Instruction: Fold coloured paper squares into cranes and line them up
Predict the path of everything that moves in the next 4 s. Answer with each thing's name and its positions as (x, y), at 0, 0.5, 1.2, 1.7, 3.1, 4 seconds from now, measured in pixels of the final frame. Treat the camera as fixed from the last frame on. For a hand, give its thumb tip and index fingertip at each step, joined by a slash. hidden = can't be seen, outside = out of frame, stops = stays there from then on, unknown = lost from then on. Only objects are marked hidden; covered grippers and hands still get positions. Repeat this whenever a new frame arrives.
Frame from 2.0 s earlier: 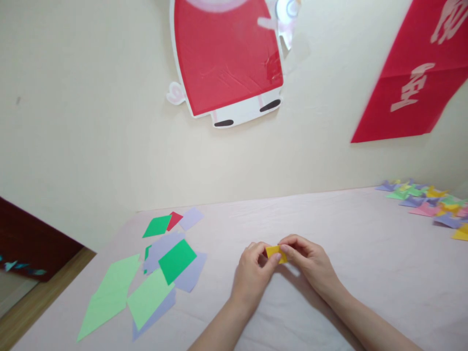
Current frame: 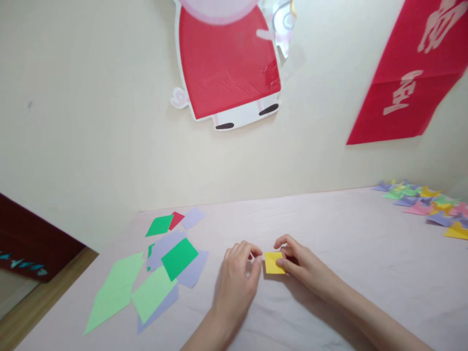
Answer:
left hand: (259, 258)/(264, 262) (278, 301)/(286, 279) (273, 300)/(282, 278) (270, 297)/(280, 288) (276, 299)/(285, 283) (277, 298)/(286, 283)
right hand: (277, 257)/(275, 250) (283, 256)/(281, 261) (292, 269)/(281, 265) (282, 263)/(286, 270) (280, 261)/(282, 267) (286, 269)/(281, 262)

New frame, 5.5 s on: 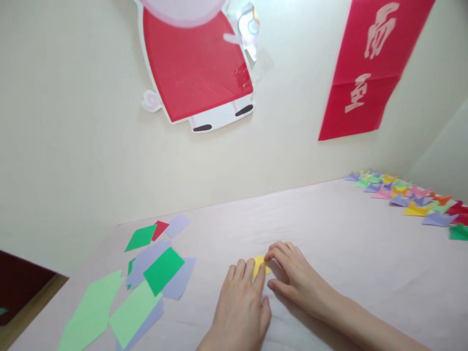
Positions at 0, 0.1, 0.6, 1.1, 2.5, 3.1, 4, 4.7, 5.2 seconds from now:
left hand: (264, 296)/(267, 268) (264, 294)/(267, 270) (259, 278)/(262, 280) (253, 268)/(255, 275) (250, 269)/(255, 273) (250, 268)/(255, 273) (252, 271)/(258, 268) (251, 275)/(258, 267) (247, 278)/(257, 266)
right hand: (277, 278)/(266, 265) (274, 275)/(264, 269) (270, 273)/(264, 273) (265, 264)/(266, 269) (268, 263)/(263, 268) (265, 265)/(264, 269) (269, 264)/(262, 267) (269, 266)/(260, 266) (274, 265)/(261, 259)

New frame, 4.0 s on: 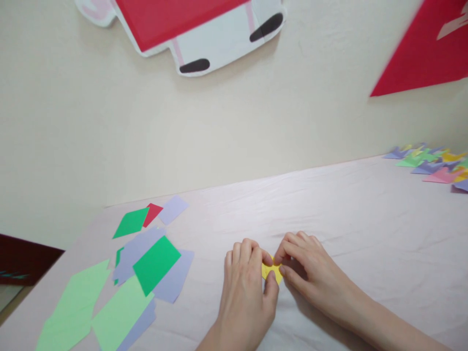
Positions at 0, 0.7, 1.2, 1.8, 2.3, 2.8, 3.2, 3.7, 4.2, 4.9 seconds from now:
small folded yellow paper: (272, 272) (271, 272) (272, 272) (285, 284) (285, 281) (282, 282) (282, 280) stops
left hand: (265, 273)/(273, 270) (264, 277)/(274, 270) (259, 283)/(273, 269) (265, 289)/(286, 278) (273, 305)/(283, 298) (272, 307)/(284, 300) (276, 310)/(289, 297) (276, 312)/(291, 296) (280, 308)/(292, 297) (278, 310)/(286, 302)
right hand: (286, 264)/(278, 269) (287, 267)/(275, 268) (295, 267)/(277, 260) (286, 264)/(285, 274) (296, 283)/(296, 293) (289, 273)/(293, 282) (290, 272)/(293, 281) (290, 272)/(293, 280) (295, 269)/(288, 269) (306, 276)/(287, 267)

